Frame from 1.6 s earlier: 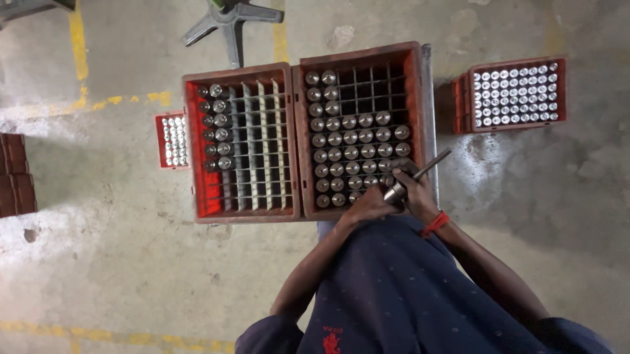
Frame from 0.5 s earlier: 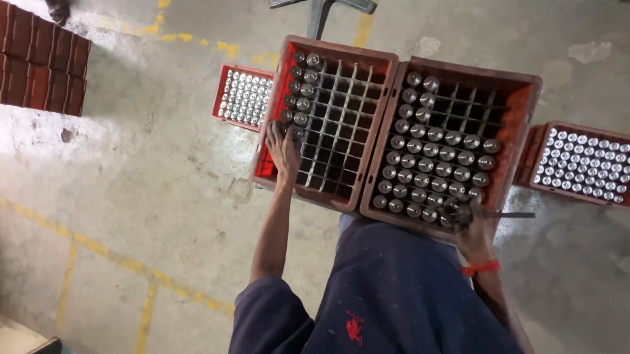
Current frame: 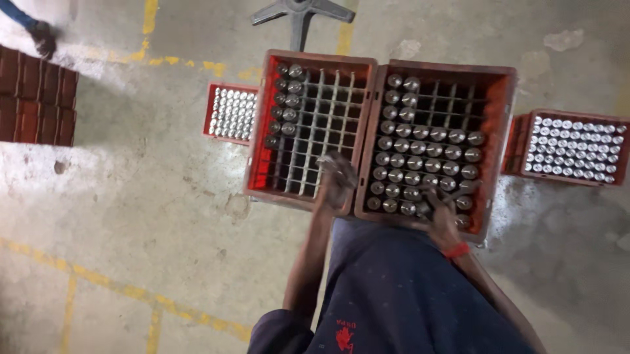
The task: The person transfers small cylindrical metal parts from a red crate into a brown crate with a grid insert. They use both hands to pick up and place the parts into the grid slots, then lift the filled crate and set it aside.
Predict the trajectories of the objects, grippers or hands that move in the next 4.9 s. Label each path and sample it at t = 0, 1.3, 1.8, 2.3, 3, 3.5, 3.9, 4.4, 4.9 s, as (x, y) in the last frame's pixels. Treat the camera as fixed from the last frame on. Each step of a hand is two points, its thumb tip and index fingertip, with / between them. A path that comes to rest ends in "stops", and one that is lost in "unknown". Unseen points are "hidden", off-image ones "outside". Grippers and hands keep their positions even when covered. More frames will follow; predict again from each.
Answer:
metal gauge tool with rod handle: (445, 200) (486, 204) (472, 206) (448, 200) (449, 198) (484, 203) (476, 212) (449, 206) (441, 199)
steel cylindrical part: (332, 165) (421, 118) stops
steel cylindrical part: (272, 143) (272, 143) (270, 142) (313, 158) (425, 210) (441, 120) stops
steel cylindrical part: (288, 129) (288, 129) (288, 129) (288, 129) (288, 129) (288, 129) (288, 130) (317, 158) (420, 210)
left hand: (326, 162)/(342, 165) (406, 125)/(416, 109) (276, 142)/(263, 129) (326, 157)/(321, 146) (426, 226)/(424, 209) (426, 132)/(441, 112) (295, 132)/(285, 119) (325, 157)/(318, 147) (420, 219)/(418, 204)
right hand: (433, 197)/(431, 194) (483, 191)/(473, 188) (469, 194)/(463, 189) (431, 194)/(436, 186) (451, 183)/(442, 183) (487, 188)/(475, 184) (463, 202)/(462, 193) (448, 194)/(438, 192) (438, 185)/(426, 186)

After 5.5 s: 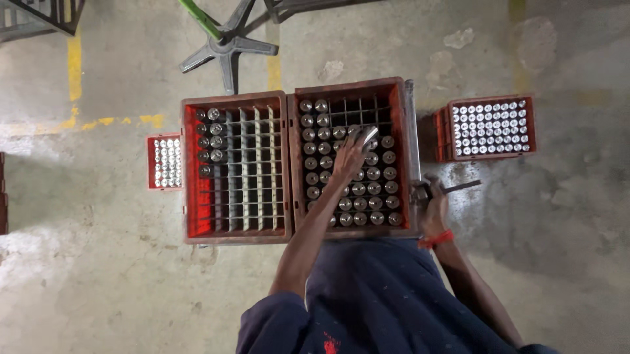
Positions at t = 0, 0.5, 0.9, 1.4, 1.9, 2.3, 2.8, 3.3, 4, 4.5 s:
metal gauge tool with rod handle: (436, 192) (428, 207) (407, 204) (380, 192) (392, 206) (429, 194) (436, 207) (414, 208) (375, 198) (382, 202)
steel cylindrical part: (205, 170) (205, 170) (201, 171) (325, 203) (369, 220) (377, 205) (387, 128) stops
steel cylindrical part: (217, 155) (217, 155) (217, 155) (217, 155) (217, 155) (217, 155) (217, 155) (220, 155) (323, 206) (364, 220)
left hand: (373, 142)/(372, 120) (238, 159)/(232, 149) (219, 167)/(204, 170) (336, 204)/(330, 195) (369, 229)/(365, 216) (382, 213)/(373, 193) (359, 141)/(367, 130) (231, 157)/(215, 145) (331, 208)/(328, 199) (373, 235)/(369, 218)
right hand: (437, 177)/(425, 175) (415, 204)/(415, 192) (395, 210)/(392, 195) (373, 184)/(373, 183) (389, 193)/(380, 198) (430, 184)/(419, 181) (440, 193)/(429, 189) (404, 207)/(404, 196) (365, 192)/(367, 188) (380, 190)/(372, 192)

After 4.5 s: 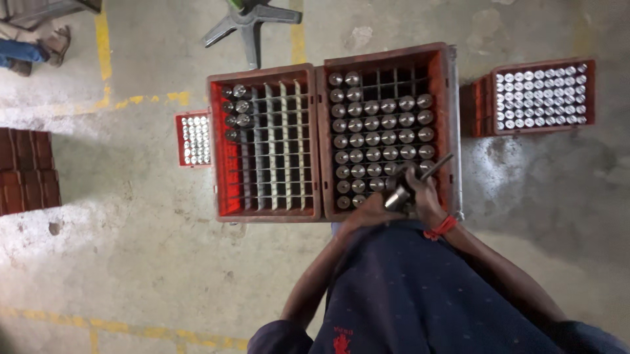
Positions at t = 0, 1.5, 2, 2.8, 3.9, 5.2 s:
metal gauge tool with rod handle: (415, 180) (430, 188) (402, 178) (461, 175) (421, 190) (453, 172)
steel cylindrical part: (396, 200) (367, 90) stops
steel cylindrical part: (232, 136) (242, 155) (381, 199) (369, 81) (371, 74) (371, 74)
steel cylindrical part: (243, 120) (243, 120) (243, 120) (243, 120) (267, 150) (385, 90)
left hand: (404, 215)/(400, 196) (253, 153)/(242, 145) (389, 207)/(382, 192) (373, 88)/(368, 64) (279, 142)/(273, 138) (390, 98)/(392, 74)
right hand: (413, 167)/(404, 170) (422, 182)/(416, 182) (396, 165)/(386, 170) (463, 160)/(452, 158) (416, 177)/(410, 177) (453, 156)/(442, 157)

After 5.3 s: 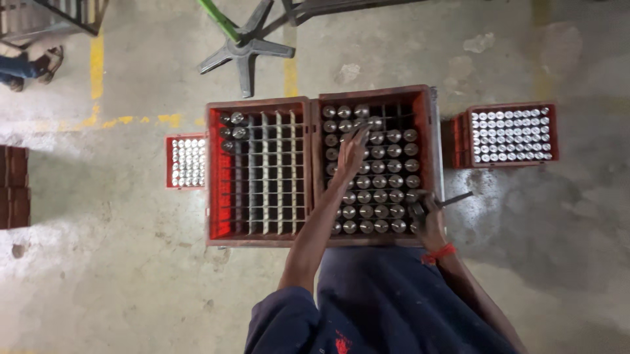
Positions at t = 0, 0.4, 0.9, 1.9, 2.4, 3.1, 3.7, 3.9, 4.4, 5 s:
metal gauge tool with rod handle: (430, 206) (430, 218) (415, 218) (404, 208) (457, 191) (434, 216) (412, 212) (400, 196) (402, 204) (440, 205)
steel cylindrical part: (227, 147) (228, 147) (235, 165) (385, 224) (379, 136) (394, 122) stops
steel cylindrical part: (238, 133) (238, 133) (238, 133) (238, 133) (238, 133) (243, 132) (273, 162) (345, 196) (386, 221) (403, 124)
left hand: (369, 136)/(373, 119) (243, 142)/(223, 134) (248, 162)/(234, 155) (390, 235)/(387, 223) (383, 145)/(382, 130) (256, 131)/(239, 119) (288, 162)/(284, 155) (356, 201)/(351, 187) (391, 236)/(387, 219) (402, 135)/(402, 118)
right hand: (431, 190)/(421, 191) (415, 214)/(415, 205) (402, 215)/(402, 206) (396, 196)/(386, 202) (462, 178)/(451, 175) (434, 198)/(423, 202) (404, 204)/(401, 202) (388, 189)/(391, 186) (391, 198)/(390, 191) (435, 194)/(433, 187)

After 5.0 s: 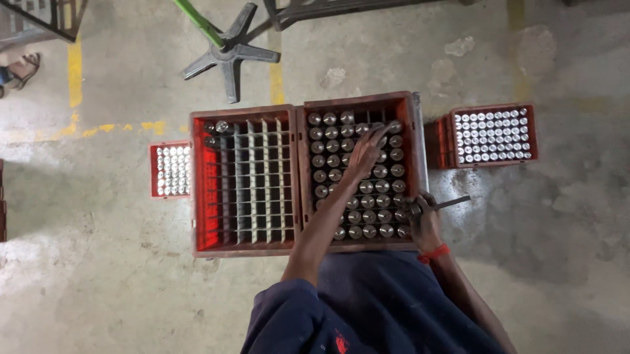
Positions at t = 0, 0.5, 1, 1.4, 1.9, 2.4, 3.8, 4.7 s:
metal gauge tool with rod handle: (426, 207) (417, 223) (400, 220) (372, 202) (414, 194) (421, 209) (375, 203) (423, 205)
steel cylindrical part: (211, 142) (211, 142) (223, 170) (348, 223) (361, 206) (360, 115) stops
steel cylindrical part: (222, 127) (222, 127) (222, 127) (222, 127) (222, 127) (222, 127) (334, 211) (361, 123)
left hand: (386, 139)/(387, 123) (220, 139)/(204, 128) (248, 165)/(237, 159) (355, 228)/(348, 213) (365, 216)/(359, 197) (356, 128)/(354, 104) (345, 215)/(339, 206) (374, 126)/(365, 103)
right hand: (421, 196)/(419, 190) (416, 207)/(408, 206) (389, 212)/(387, 210) (358, 193)/(358, 189) (402, 188)/(402, 181) (414, 196)/(413, 190) (363, 206)/(357, 194) (415, 190)/(414, 186)

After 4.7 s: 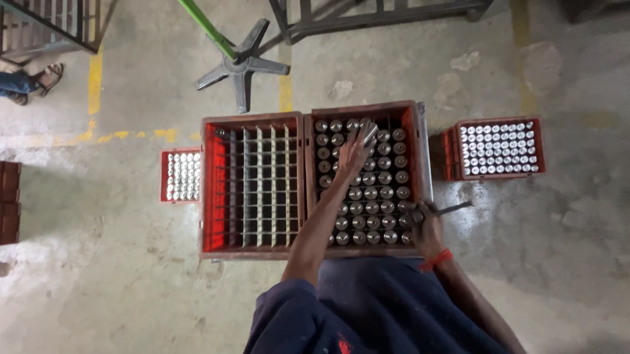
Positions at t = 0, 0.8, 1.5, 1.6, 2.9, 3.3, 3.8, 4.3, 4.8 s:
metal gauge tool with rod handle: (427, 214) (410, 231) (392, 220) (383, 210) (458, 231) (442, 237) (383, 281) (358, 249) (475, 204)
brown crate with grid insert: (366, 180) (366, 180) (366, 180) (366, 180) (366, 180) (366, 180) (366, 180) (372, 182) (426, 220)
steel cylindrical part: (367, 133) (385, 122) (385, 122) (385, 122) (385, 122) (385, 122) (385, 122) (385, 122) hidden
steel cylindrical part: (220, 133) (220, 133) (278, 179) (326, 205) (393, 120) (402, 122) (402, 122) (402, 122) hidden
left hand: (380, 136)/(371, 113) (235, 136)/(212, 120) (289, 177)/(297, 174) (339, 208)/(332, 200) (401, 123)/(403, 101) (350, 166)/(342, 153) (325, 263)/(323, 250) (341, 243)/(347, 229) (367, 232)/(343, 226)
right hand: (419, 200)/(418, 196) (406, 215)/(396, 216) (386, 213)/(385, 206) (373, 204)/(371, 199) (452, 214)/(450, 207) (432, 221)/(423, 218) (379, 266)/(369, 274) (361, 231)/(353, 235) (449, 210)/(471, 216)

